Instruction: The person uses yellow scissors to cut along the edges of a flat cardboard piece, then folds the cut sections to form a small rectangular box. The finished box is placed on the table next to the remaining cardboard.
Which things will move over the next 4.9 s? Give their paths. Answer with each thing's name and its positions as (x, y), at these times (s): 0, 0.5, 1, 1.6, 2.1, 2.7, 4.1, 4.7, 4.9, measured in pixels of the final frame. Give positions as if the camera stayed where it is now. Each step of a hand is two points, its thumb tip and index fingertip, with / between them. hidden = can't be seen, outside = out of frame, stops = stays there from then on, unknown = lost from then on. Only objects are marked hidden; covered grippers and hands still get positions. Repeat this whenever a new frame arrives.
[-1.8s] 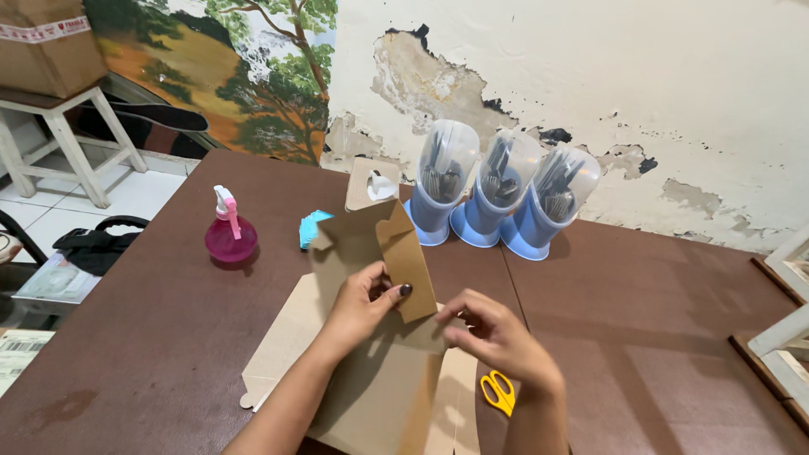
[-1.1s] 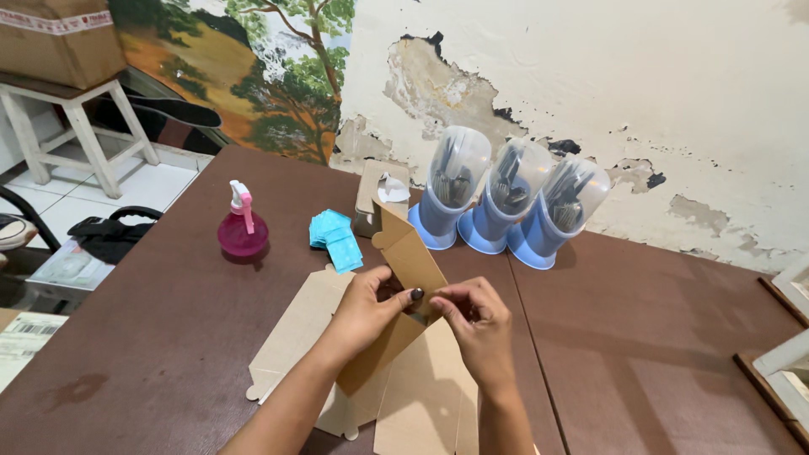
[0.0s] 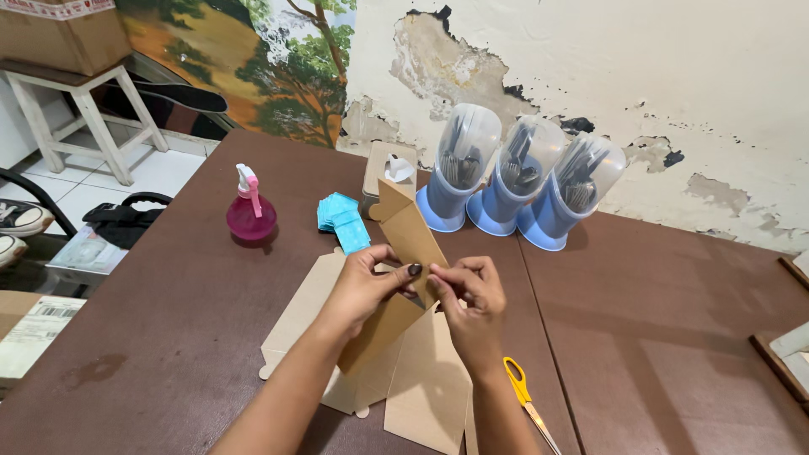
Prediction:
brown cardboard box: (397, 278) (342, 305) (319, 337) (317, 340) (318, 340) (329, 337) (440, 298) (406, 284) (408, 280)
left hand: (415, 269)/(416, 264) (352, 286)/(370, 264) (369, 292)/(372, 295) (368, 297)/(363, 296) (374, 289)/(367, 297) (388, 291)/(395, 285) (451, 341)/(459, 314) (385, 242)/(396, 256) (391, 244)/(404, 262)
right hand: (433, 278)/(434, 267) (464, 275)/(465, 241) (407, 300)/(417, 257) (408, 302)/(396, 296) (412, 314)/(394, 300) (405, 316)/(413, 301) (544, 258)/(541, 249) (513, 270)/(505, 271) (512, 267)/(506, 268)

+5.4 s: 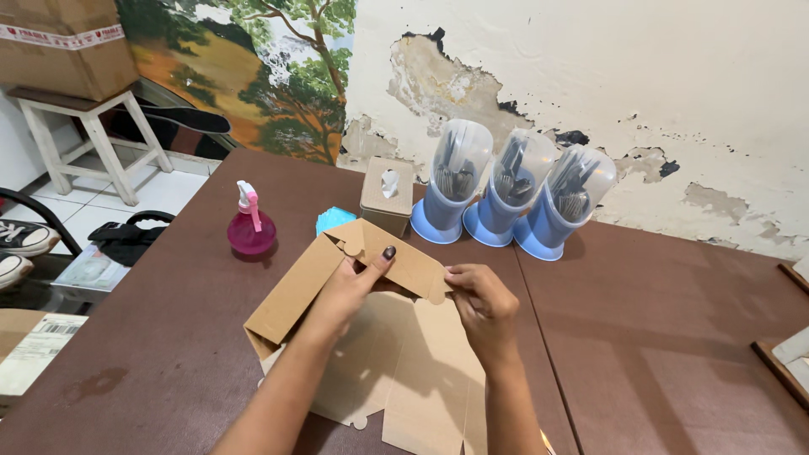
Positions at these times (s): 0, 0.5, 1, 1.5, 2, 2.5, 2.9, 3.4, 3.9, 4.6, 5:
brown cardboard box: (351, 276) (356, 286) (366, 273) (369, 274) (370, 275) (373, 273) (372, 267) (358, 268) (374, 309) stops
left hand: (387, 253)/(386, 248) (396, 267)/(388, 256) (412, 283)/(406, 262) (414, 286)/(411, 272) (414, 283)/(413, 280) (419, 282)/(424, 297) (411, 274)/(411, 279) (386, 264)/(396, 258) (401, 306)/(408, 310) (406, 297)/(408, 306) (405, 298)/(410, 298)
right hand: (452, 285)/(453, 277) (432, 324)/(422, 296) (432, 293)/(437, 283) (431, 290)/(440, 288) (432, 288)/(442, 284) (433, 288)/(444, 284) (430, 278)/(435, 277) (429, 283)/(428, 257) (420, 300)/(421, 277) (429, 302)/(423, 297) (433, 308)/(421, 292)

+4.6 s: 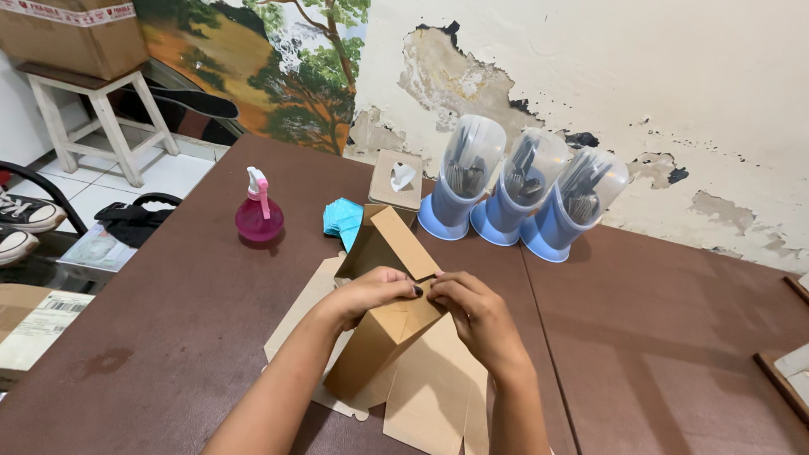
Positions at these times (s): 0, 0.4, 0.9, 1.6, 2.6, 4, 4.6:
brown cardboard box: (386, 303) (383, 304) (394, 303) (411, 310) (396, 322) (383, 311) (371, 307)
left hand: (415, 291)/(416, 299) (414, 292)/(419, 292) (426, 306)/(432, 296) (437, 284)/(434, 267) (438, 283)/(442, 273) (433, 281)/(435, 270) (422, 272)/(423, 265)
right hand: (439, 297)/(434, 291) (443, 303)/(432, 287) (447, 314)/(459, 278) (460, 279)/(480, 254) (463, 278)/(457, 265) (454, 285)/(450, 269) (432, 282)/(431, 267)

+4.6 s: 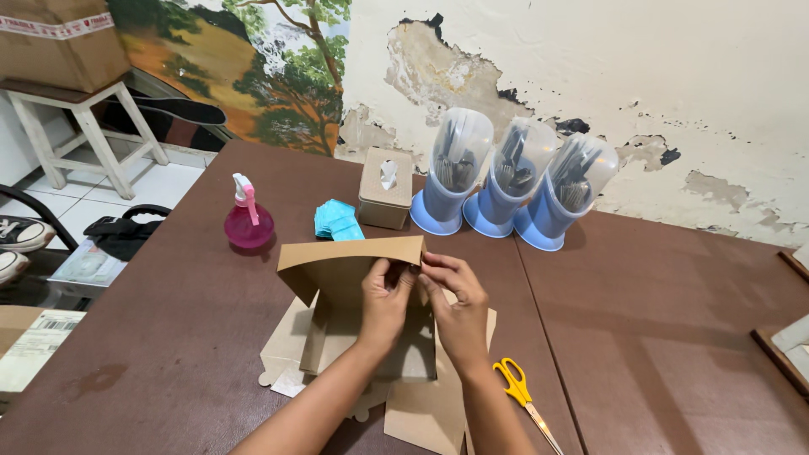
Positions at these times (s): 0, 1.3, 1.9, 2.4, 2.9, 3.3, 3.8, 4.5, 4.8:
brown cardboard box: (364, 306) (417, 275) (429, 268) (431, 315) (422, 323) (412, 321) (407, 316) (396, 312) (395, 308)
left hand: (413, 268)/(415, 261) (365, 231)/(364, 221) (396, 245)/(385, 240) (419, 277)/(428, 253) (397, 268)/(409, 271) (390, 263)/(402, 267) (373, 253)/(387, 258) (357, 241)/(372, 247) (355, 236)/(370, 244)
right hand: (424, 277)/(422, 263) (485, 274)/(503, 232) (412, 294)/(438, 233) (449, 287)/(436, 271) (432, 279)/(429, 275) (435, 277)/(434, 273) (442, 284)/(440, 272) (450, 278)/(447, 270) (455, 275)/(451, 268)

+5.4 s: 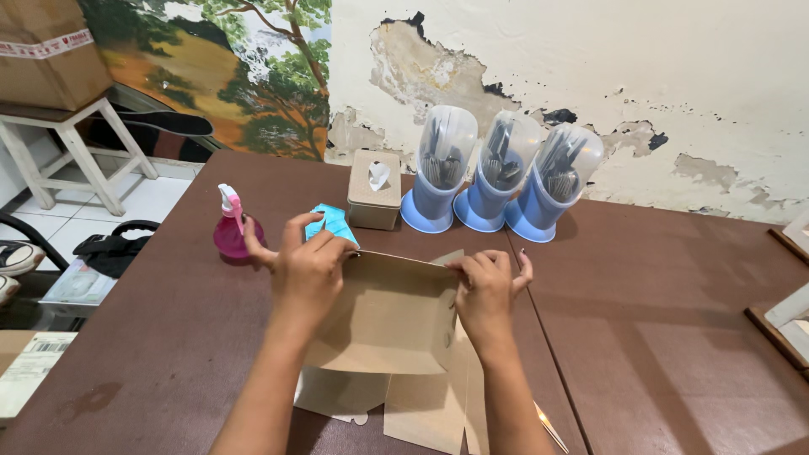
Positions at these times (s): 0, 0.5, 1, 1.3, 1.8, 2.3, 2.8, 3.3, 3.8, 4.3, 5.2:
brown cardboard box: (386, 310) (416, 284) (450, 246) (451, 214) (427, 218) (416, 238) (411, 247) (411, 231) (416, 280) (566, 259) (559, 283)
left hand: (344, 245)/(349, 251) (348, 246)/(363, 251) (372, 255)/(359, 216) (389, 264)/(373, 238) (408, 271)/(379, 218) (410, 283)/(389, 233) (401, 289)/(405, 234) (403, 302)/(382, 230) (357, 263)/(328, 204) (377, 303)/(361, 242) (390, 432)/(415, 398)
right hand: (459, 271)/(450, 267) (518, 244)/(486, 233) (543, 245)/(538, 230) (567, 237)/(542, 222) (450, 271)/(482, 216) (435, 287)/(449, 233) (432, 285)/(441, 237) (418, 295)/(457, 245) (492, 303)/(500, 245) (570, 284)/(591, 255) (490, 330)/(511, 291)

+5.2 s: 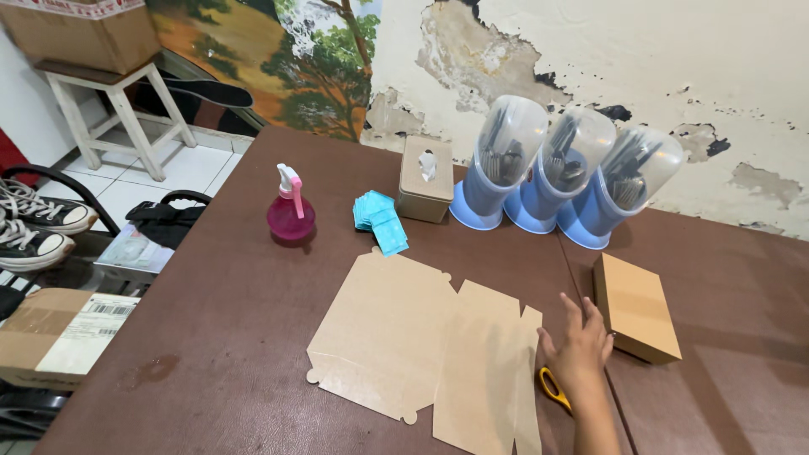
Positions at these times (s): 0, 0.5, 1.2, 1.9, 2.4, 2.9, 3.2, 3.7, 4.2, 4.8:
yellow scissors: (555, 389) (555, 389) (555, 389) (555, 359) (567, 332) (544, 332) (547, 330) (559, 327) (550, 325) (552, 327)
flat die-cut cardboard sheet: (427, 346) (427, 346) (427, 346) (427, 346) (427, 346) (427, 346) (430, 325) stops
left hand: (472, 442)/(494, 407) (475, 394)/(477, 367) (507, 437)/(510, 411) (480, 401)/(489, 327) (494, 385)/(491, 321) (497, 366)/(498, 318) (496, 366)/(497, 321) (498, 367)/(502, 325) (495, 361)/(499, 321) (494, 366)/(494, 316)
right hand: (539, 334)/(565, 295) (560, 332)/(579, 305) (548, 364)/(565, 338) (542, 368)/(557, 351) (541, 340)/(551, 331) (530, 343)/(527, 312) (528, 338)/(525, 331) (538, 330)/(538, 314) (525, 330)/(519, 313) (523, 336)/(544, 312)

